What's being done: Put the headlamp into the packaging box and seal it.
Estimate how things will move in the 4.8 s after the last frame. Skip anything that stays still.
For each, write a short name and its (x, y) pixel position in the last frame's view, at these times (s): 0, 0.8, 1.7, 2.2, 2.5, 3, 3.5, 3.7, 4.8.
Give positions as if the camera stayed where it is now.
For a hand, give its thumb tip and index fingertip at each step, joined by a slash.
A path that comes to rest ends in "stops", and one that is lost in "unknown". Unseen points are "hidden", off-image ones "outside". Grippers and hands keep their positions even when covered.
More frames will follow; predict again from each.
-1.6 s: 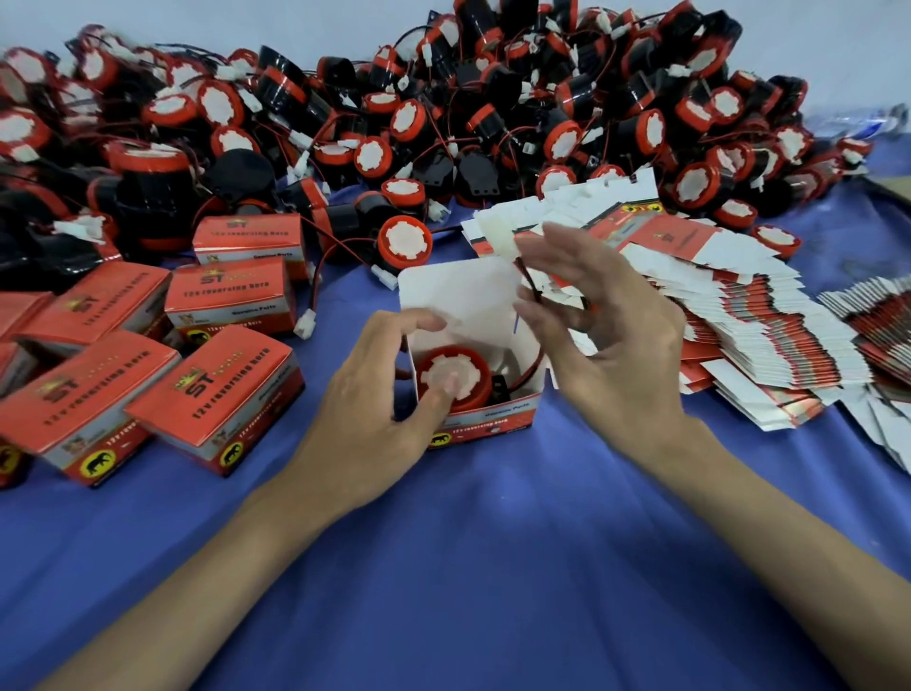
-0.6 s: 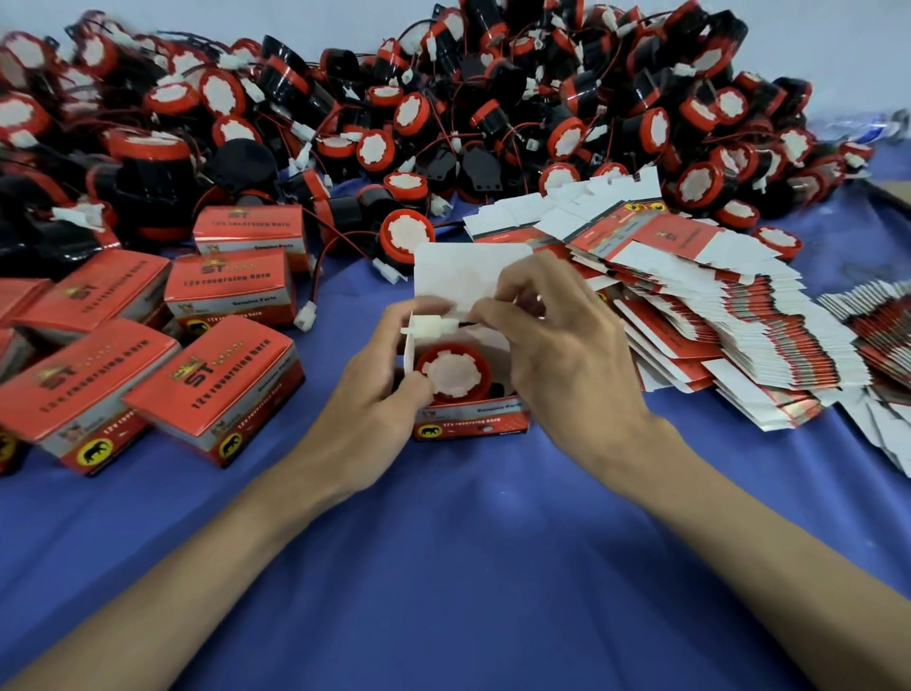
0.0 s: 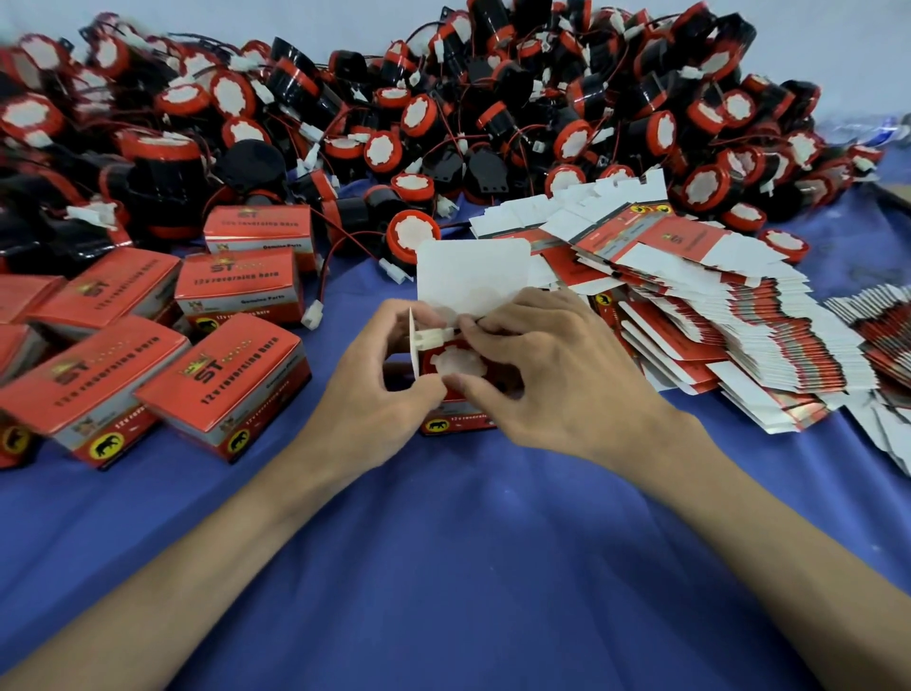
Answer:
red and black headlamp with wire: (458, 366) (467, 365) (473, 366) (482, 361) (473, 360) (481, 358) (476, 366) (475, 362) (473, 335)
left hand: (438, 380)/(450, 328) (452, 328)/(440, 353) (444, 340)/(446, 330) (442, 356)/(438, 340) (438, 371)/(441, 343) (438, 368)/(445, 336) (446, 385)/(463, 345) (451, 383)/(468, 332) (464, 345)/(437, 243)
right hand: (454, 367)/(472, 331) (455, 369)/(475, 335) (436, 379)/(468, 309) (459, 365)/(469, 345) (464, 362)/(469, 341) (460, 362)/(502, 337) (469, 378)/(464, 331) (468, 366)/(457, 326) (492, 326)/(497, 275)

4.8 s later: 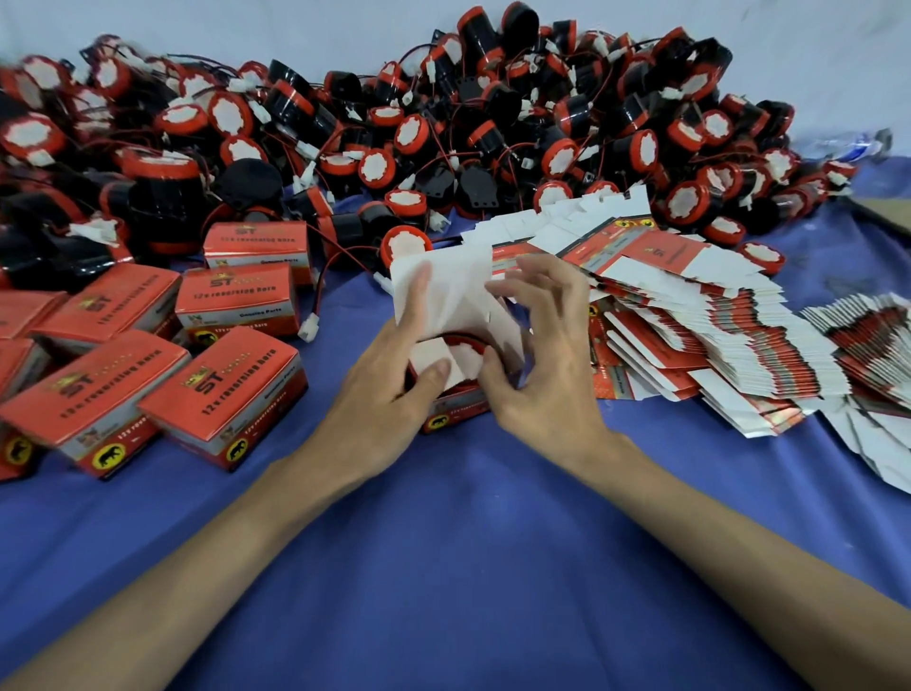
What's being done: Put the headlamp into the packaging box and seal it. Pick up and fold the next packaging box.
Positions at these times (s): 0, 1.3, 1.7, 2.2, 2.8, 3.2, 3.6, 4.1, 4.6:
red cardboard packaging box: (455, 363) (443, 365) (444, 365) (441, 364) (430, 362) (222, 262) (157, 304) stops
small stack of flat box blanks: hidden (529, 275) (529, 275) (529, 275) (529, 275) (529, 275) (527, 276) (524, 264) (467, 288)
closed red ST carton: (223, 396) (223, 396) (223, 396) (223, 396) (223, 396) (201, 407) (200, 417) (167, 447) (164, 435)
closed red ST carton: (97, 402) (97, 402) (97, 402) (97, 402) (97, 402) (97, 402) (97, 402) (76, 410) (70, 405)
left hand: (455, 356)/(428, 259) (427, 356)/(447, 320) (434, 357)/(447, 323) (437, 374)/(457, 327) (443, 396)/(440, 323) (350, 330)/(398, 289) (417, 376)/(433, 381) (384, 347)/(373, 301) (414, 341)/(385, 284)
right hand: (482, 337)/(487, 289) (464, 341)/(483, 320) (474, 350)/(467, 324) (476, 349)/(468, 312) (470, 365)/(454, 325) (523, 337)/(532, 301) (568, 347)/(542, 328) (507, 339)/(531, 310) (466, 340)/(451, 320)

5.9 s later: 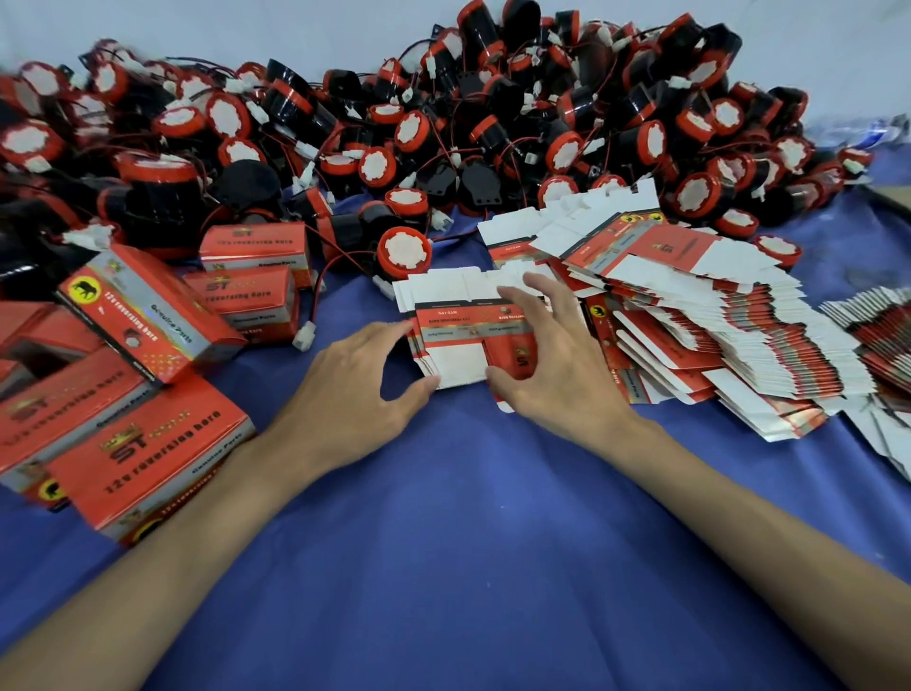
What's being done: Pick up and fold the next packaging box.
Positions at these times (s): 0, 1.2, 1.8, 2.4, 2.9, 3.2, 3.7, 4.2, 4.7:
red cardboard packaging box: hidden (463, 377) (449, 348) (451, 393) (433, 394) (443, 400) (455, 396) (453, 370) (462, 367)
small stack of flat box blanks: (474, 328) (529, 306) stops
left hand: (438, 372)/(418, 315) (402, 340)/(407, 321) (394, 359)/(418, 317) (448, 398)/(447, 298) (427, 403)/(425, 377) (405, 358)/(424, 328) (403, 352)/(380, 332) (419, 348)/(440, 309) (454, 394)/(453, 305)
right hand: (485, 366)/(499, 287) (428, 438)/(431, 394) (436, 414)/(484, 256) (423, 490)/(426, 300) (406, 492)/(394, 315) (428, 444)/(383, 343) (454, 430)/(398, 375) (448, 403)/(417, 352) (455, 374)/(432, 341)

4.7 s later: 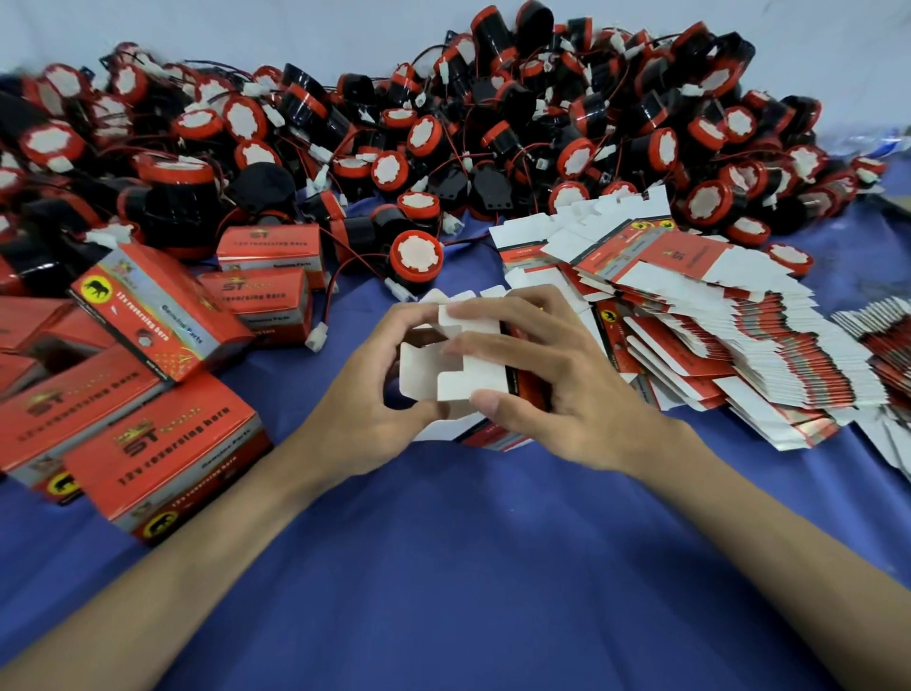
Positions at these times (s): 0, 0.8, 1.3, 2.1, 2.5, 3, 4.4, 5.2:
red cardboard packaging box: (474, 370) (483, 366) (483, 376) (478, 384) (485, 384) (484, 382) (494, 389) (491, 400)
left hand: (466, 396)/(466, 309) (467, 370)/(448, 285) (466, 369)/(433, 334) (459, 377)/(445, 343) (459, 365)/(447, 383) (454, 364)/(452, 371) (458, 353)/(463, 349) (458, 386)/(460, 342)
right hand: (468, 377)/(445, 344) (471, 393)/(483, 375) (468, 392)/(478, 381) (462, 401)/(470, 378) (469, 399)/(481, 369) (474, 394)/(486, 357) (470, 400)/(477, 335) (454, 436)/(459, 373)

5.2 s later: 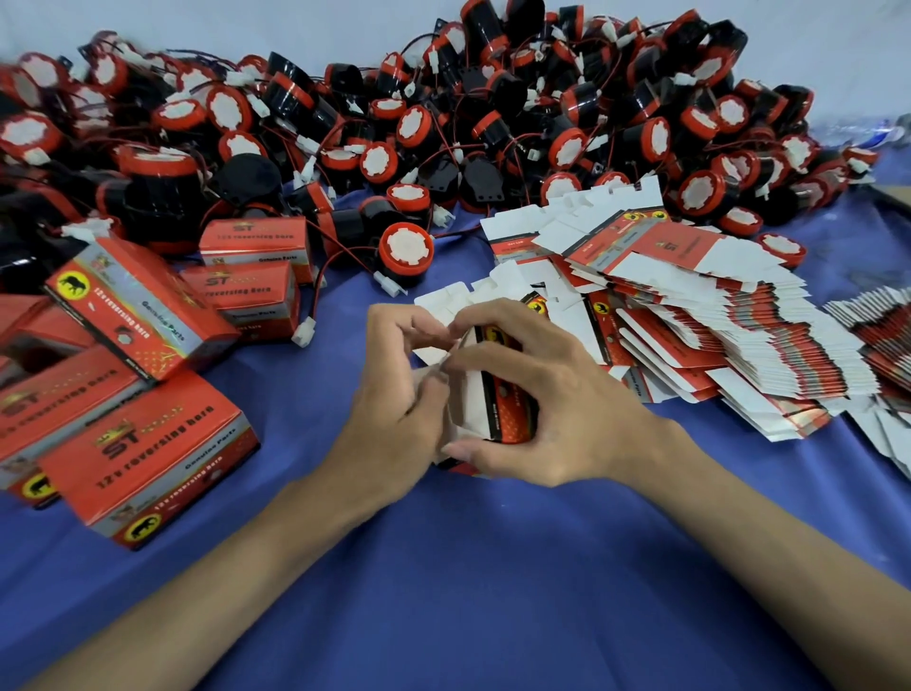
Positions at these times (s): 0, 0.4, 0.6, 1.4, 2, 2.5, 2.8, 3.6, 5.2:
red cardboard packaging box: (481, 395) (493, 397) (489, 394) (468, 376) (460, 382) (454, 385) (459, 381) (430, 335) (435, 385)
red and black headlamp with wire: (406, 249) (406, 249) (406, 249) (406, 249) (406, 249) (406, 249) (406, 249) (406, 249) (432, 226)
left hand: (447, 381)/(448, 335) (468, 355)/(471, 326) (478, 360)/(493, 340) (461, 358)/(484, 306) (473, 380)/(484, 327) (476, 381)/(478, 315) (469, 389)/(499, 330) (458, 396)/(488, 307) (429, 351)/(397, 284)
right hand: (443, 431)/(448, 367) (467, 404)/(465, 322) (461, 402)/(462, 307) (445, 427)/(463, 262) (436, 439)/(453, 274) (432, 435)/(441, 283) (446, 426)/(451, 276) (452, 372)/(456, 267) (394, 225)/(430, 223)

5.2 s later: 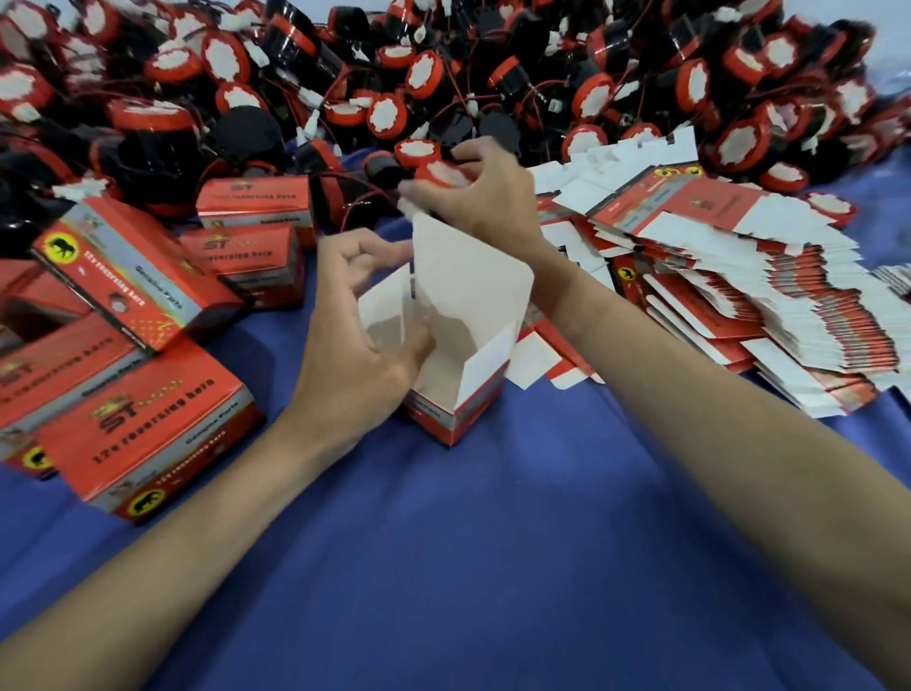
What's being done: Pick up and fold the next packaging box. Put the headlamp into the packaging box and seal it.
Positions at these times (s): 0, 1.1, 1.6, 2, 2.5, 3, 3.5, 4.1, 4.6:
red cardboard packaging box: (448, 356) (412, 317) (411, 322) (412, 327) (416, 324) (423, 326) (425, 333) stops
red and black headlamp with wire: (444, 182) (455, 180) (391, 295) (396, 306) (406, 328) (421, 330) (417, 321) (411, 333) (422, 336)
left hand: (442, 319)/(407, 245) (380, 267)/(371, 244) (327, 253)/(365, 243) (342, 265)/(370, 247) (359, 284)/(372, 254) (372, 291)/(383, 267) (380, 300)/(399, 278) (379, 256)/(414, 280) (409, 307)/(406, 293)
right hand: (403, 183)/(443, 180) (458, 211)/(411, 120) (375, 326)/(358, 246) (364, 334)/(391, 268) (438, 355)/(437, 290) (431, 260)/(434, 286) (368, 299)/(403, 298) (454, 333)/(401, 305) (477, 305)/(410, 324)

